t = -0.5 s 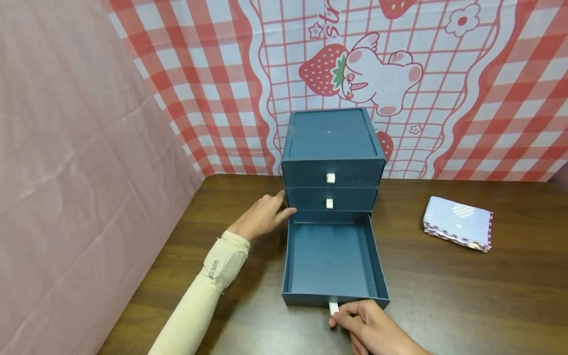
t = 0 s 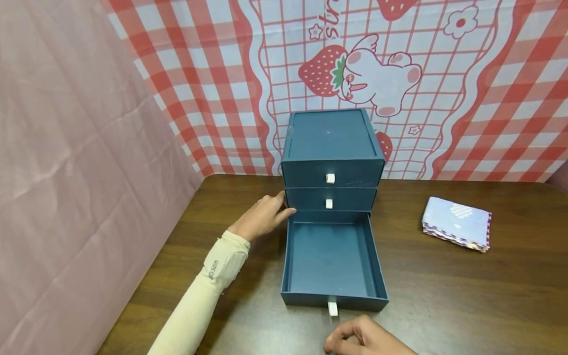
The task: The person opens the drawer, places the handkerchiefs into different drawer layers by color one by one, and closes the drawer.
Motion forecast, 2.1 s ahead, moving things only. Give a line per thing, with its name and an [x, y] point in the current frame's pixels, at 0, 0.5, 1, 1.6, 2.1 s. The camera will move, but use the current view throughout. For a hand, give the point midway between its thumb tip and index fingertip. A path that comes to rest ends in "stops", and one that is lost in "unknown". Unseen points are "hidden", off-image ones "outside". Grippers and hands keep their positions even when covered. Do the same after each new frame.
right hand: [332, 342] [361, 292] [408, 228] [445, 199] [457, 201]

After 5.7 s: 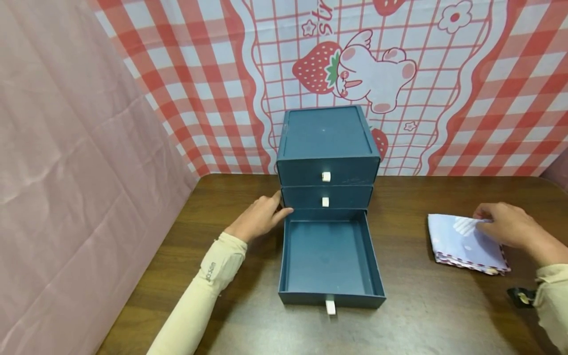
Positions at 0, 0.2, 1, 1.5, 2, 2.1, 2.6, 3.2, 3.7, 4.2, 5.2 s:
folded lavender handkerchief with checkered trim: hidden hidden [456, 234] [455, 228] [451, 223] [449, 222] [443, 221] [422, 225] [412, 230] [398, 227] [348, 234]

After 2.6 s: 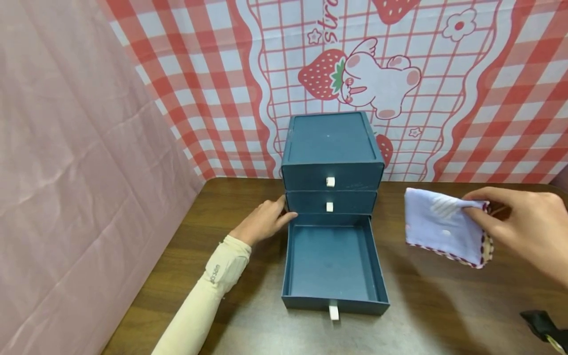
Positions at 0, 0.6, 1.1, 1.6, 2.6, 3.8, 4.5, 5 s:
folded lavender handkerchief with checkered trim: [447, 227] [426, 230] [414, 235] [400, 232] [349, 236] [333, 259] [341, 264] [341, 264]
right hand: [469, 205] [449, 211] [441, 219] [428, 219] [376, 225] [351, 242] stops

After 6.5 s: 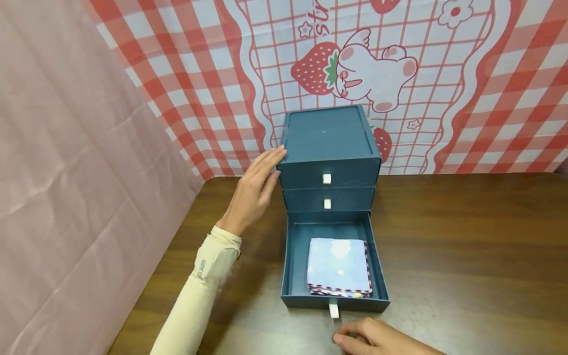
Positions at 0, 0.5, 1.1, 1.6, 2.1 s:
teal drawer with white pull tab: [333, 261] [332, 261] [334, 254] [335, 246] [333, 237]
right hand: [341, 340] [329, 323] [333, 307] [334, 286] [330, 270]

